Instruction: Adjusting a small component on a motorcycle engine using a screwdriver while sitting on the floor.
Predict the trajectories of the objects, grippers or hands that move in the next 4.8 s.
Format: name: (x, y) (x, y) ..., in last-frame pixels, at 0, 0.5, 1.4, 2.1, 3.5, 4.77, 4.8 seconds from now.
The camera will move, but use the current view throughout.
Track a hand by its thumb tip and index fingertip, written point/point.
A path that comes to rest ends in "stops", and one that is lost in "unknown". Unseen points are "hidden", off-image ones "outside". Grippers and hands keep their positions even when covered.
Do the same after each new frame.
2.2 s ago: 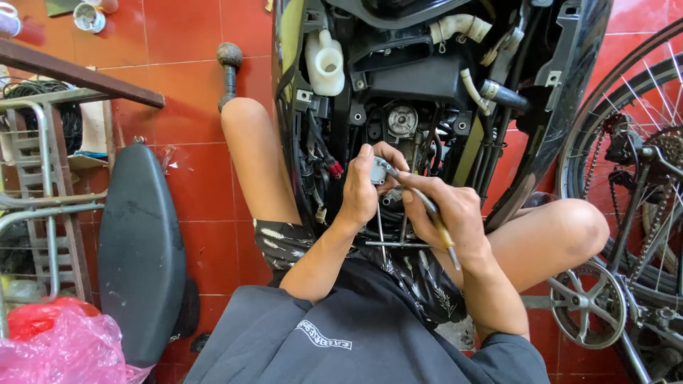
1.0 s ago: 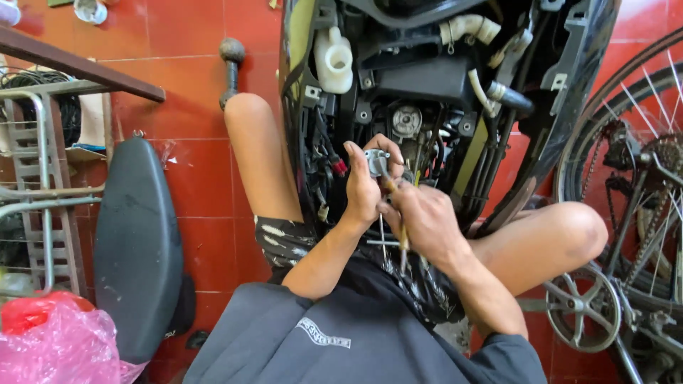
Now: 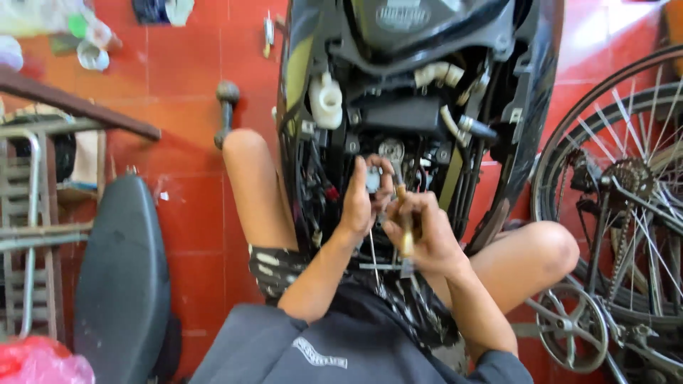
slim tool with yellow-brown handle: (406, 227) (459, 212) (415, 200) (440, 197) (431, 210) (428, 222) (430, 221)
left hand: (357, 158)/(391, 170) (361, 156)/(388, 172) (346, 158)/(384, 170) (348, 154)/(382, 167) (376, 163)/(392, 171) (372, 161)/(387, 183) (371, 160)/(386, 183)
right hand: (384, 225)/(406, 213) (445, 213)/(451, 194) (409, 203)/(413, 196) (431, 192)/(432, 187) (418, 199)/(407, 182) (408, 205)/(402, 190) (408, 204)/(403, 189)

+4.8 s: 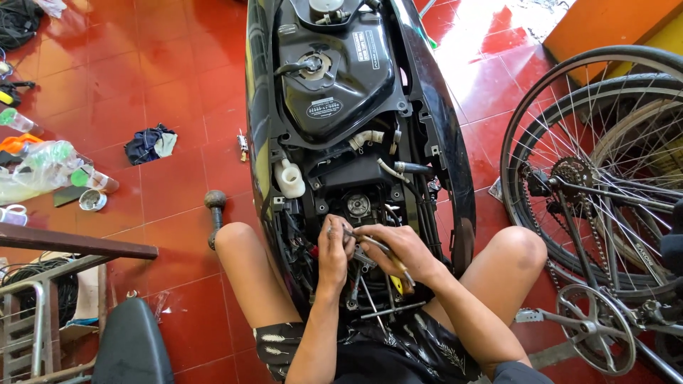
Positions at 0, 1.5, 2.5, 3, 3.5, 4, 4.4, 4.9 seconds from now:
small gray metal engine part: (343, 234) (356, 229) (356, 237) (357, 227) (343, 219) (343, 224) (349, 214) (356, 214)
slim tool with yellow-brown handle: (385, 253) (384, 264) (389, 238) (389, 237) (390, 244) (386, 242) (412, 242) (404, 242)
left hand: (331, 217)/(349, 233) (340, 223)/(365, 214) (348, 223)/(371, 236) (355, 226)/(371, 232) (329, 211)/(348, 200) (332, 216)/(351, 215) (347, 204)/(359, 204) (345, 208)/(368, 197)
right hand: (365, 243)/(356, 232) (361, 251)/(367, 243) (372, 227)/(366, 218) (368, 231)/(365, 223) (371, 230)/(363, 226) (364, 244)/(373, 231) (395, 228)/(406, 225) (390, 236)/(390, 226)

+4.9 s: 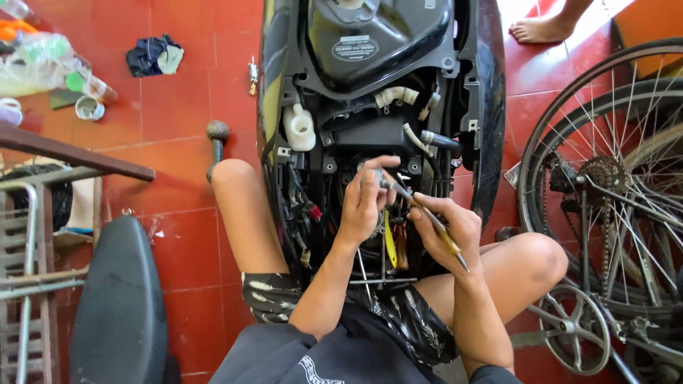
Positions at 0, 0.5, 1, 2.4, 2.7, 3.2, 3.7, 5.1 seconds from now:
small gray metal engine part: (381, 178) (388, 198) (386, 193) (374, 205) (373, 207) (373, 212) (369, 213) (366, 198)
slim tool with yellow-brown handle: (429, 217) (429, 221) (417, 223) (429, 234) (440, 233) (442, 233) (435, 234) (424, 230)
left hand: (370, 170)/(398, 161) (375, 183)/(398, 188) (391, 189)/(406, 185) (369, 201)/(390, 200) (374, 202)/(391, 201) (397, 217)/(393, 212) (389, 213)/(383, 223) (384, 193)/(376, 203)
right hand: (415, 207)/(416, 197) (407, 202)/(403, 189) (399, 201)/(397, 197) (409, 223)/(406, 208) (418, 217)/(405, 213) (417, 220)/(403, 218) (409, 223)/(397, 217) (403, 213)/(392, 204)

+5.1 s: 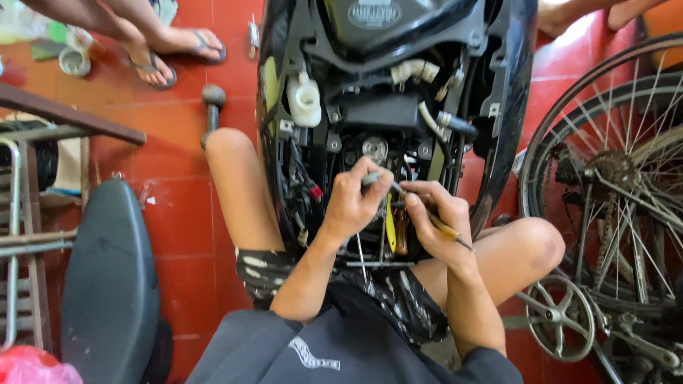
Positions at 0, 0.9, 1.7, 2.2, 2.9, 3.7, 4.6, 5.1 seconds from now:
slim tool with yellow-brown handle: (432, 217) (418, 222) stops
left hand: (394, 175)/(383, 184) (363, 166)/(389, 170) (387, 175)/(396, 170) (383, 172)/(383, 159) (390, 180)/(393, 168) stops
right hand: (411, 196)/(400, 186) (398, 203)/(393, 192) stops

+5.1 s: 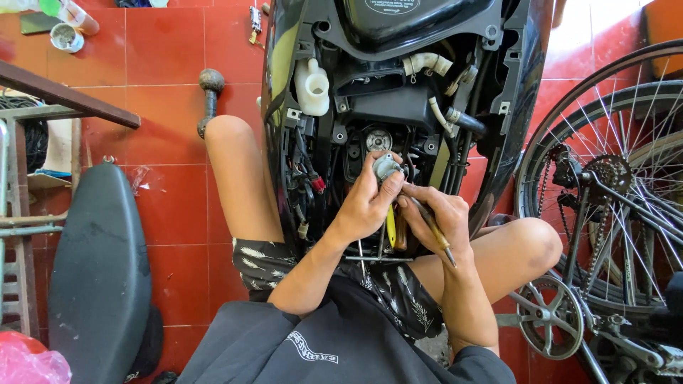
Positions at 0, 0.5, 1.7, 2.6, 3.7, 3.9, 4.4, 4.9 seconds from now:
left hand: (400, 176)/(400, 163) (395, 173)/(400, 163) (400, 179)/(404, 164) (404, 174)/(410, 165) (393, 165)/(408, 165) (390, 164)/(406, 165) (384, 160)/(401, 163) (395, 165)/(409, 168)

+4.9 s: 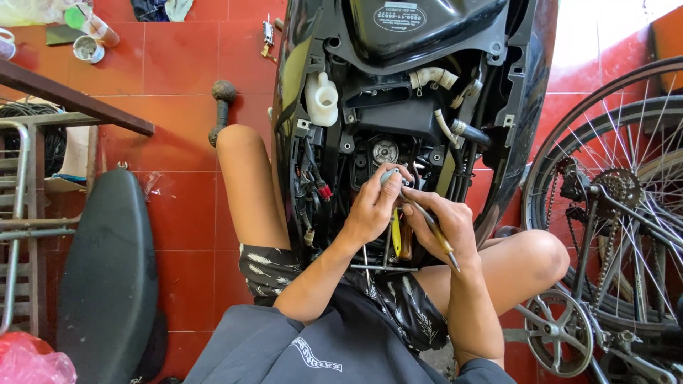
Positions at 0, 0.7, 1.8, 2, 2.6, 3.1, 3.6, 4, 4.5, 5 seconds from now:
small gray metal engine part: (390, 177) (386, 177) (386, 179) (383, 175) (380, 168) (377, 175) (382, 178) (377, 178) (375, 188) (371, 186)
slim tool with yellow-brown handle: (431, 224) (432, 222) (421, 225) (422, 222) (424, 219) (422, 220) (420, 229) (410, 230) (395, 241) (396, 241)
left hand: (397, 176)/(411, 180) (391, 174)/(406, 177) (369, 163)/(405, 169) (370, 161)/(402, 167) (386, 166)/(400, 167) (367, 158)/(395, 174) (367, 162)/(401, 172) (363, 167)/(399, 177) (360, 181)/(399, 180) (354, 176)/(389, 178)
right hand: (407, 205)/(403, 190) (407, 205)/(403, 191) (398, 205)/(394, 198) (401, 205)/(396, 196) (403, 201)/(398, 191) (405, 200)/(401, 188) (406, 208)/(401, 195) (399, 207)/(396, 193) (390, 213)/(395, 196) (385, 211)/(387, 195)

